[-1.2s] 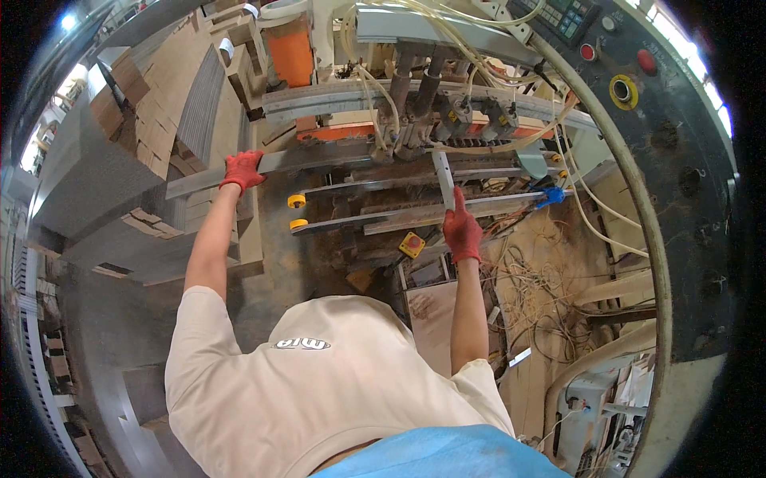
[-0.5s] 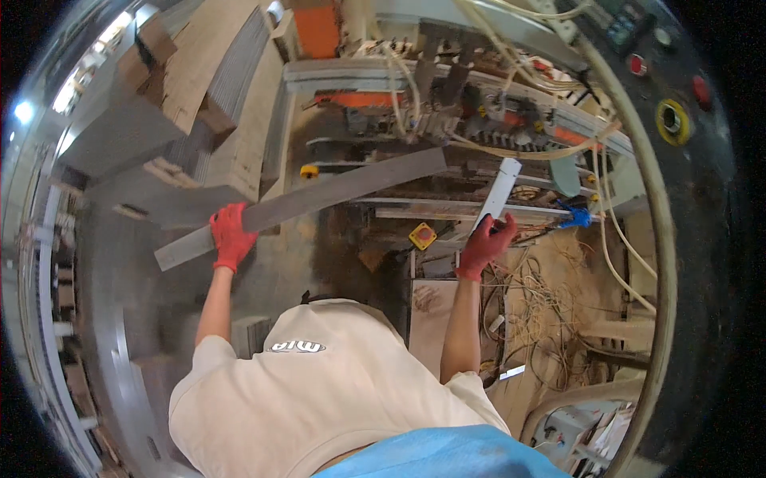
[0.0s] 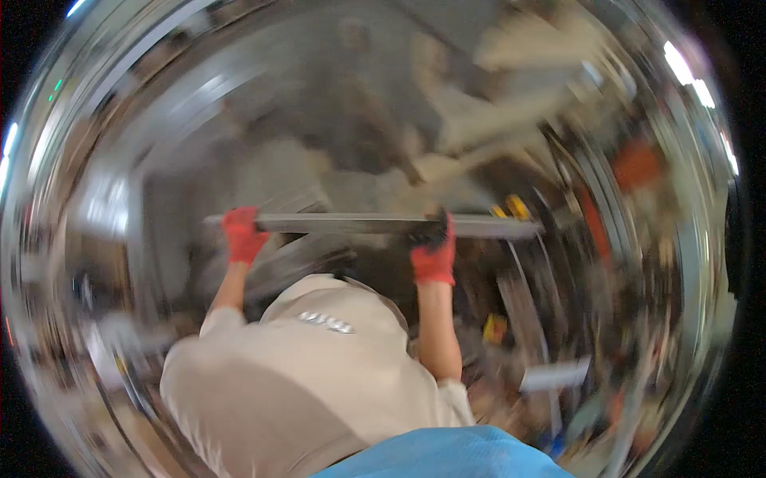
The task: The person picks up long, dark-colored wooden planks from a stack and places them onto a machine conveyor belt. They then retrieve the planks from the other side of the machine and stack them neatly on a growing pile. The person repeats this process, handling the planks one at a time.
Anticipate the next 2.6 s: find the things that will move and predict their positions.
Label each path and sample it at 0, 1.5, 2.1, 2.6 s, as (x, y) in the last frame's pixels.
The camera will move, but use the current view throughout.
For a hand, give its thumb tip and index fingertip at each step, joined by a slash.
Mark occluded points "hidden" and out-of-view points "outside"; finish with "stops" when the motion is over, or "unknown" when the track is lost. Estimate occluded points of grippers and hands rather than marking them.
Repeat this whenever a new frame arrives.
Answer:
left hand: (263, 229)/(257, 210) (179, 304)/(177, 326) (185, 277)/(191, 280) (180, 346)/(207, 361)
right hand: (444, 213)/(435, 213) (302, 233)/(302, 238) (286, 219)/(294, 204) (314, 193)/(300, 147)

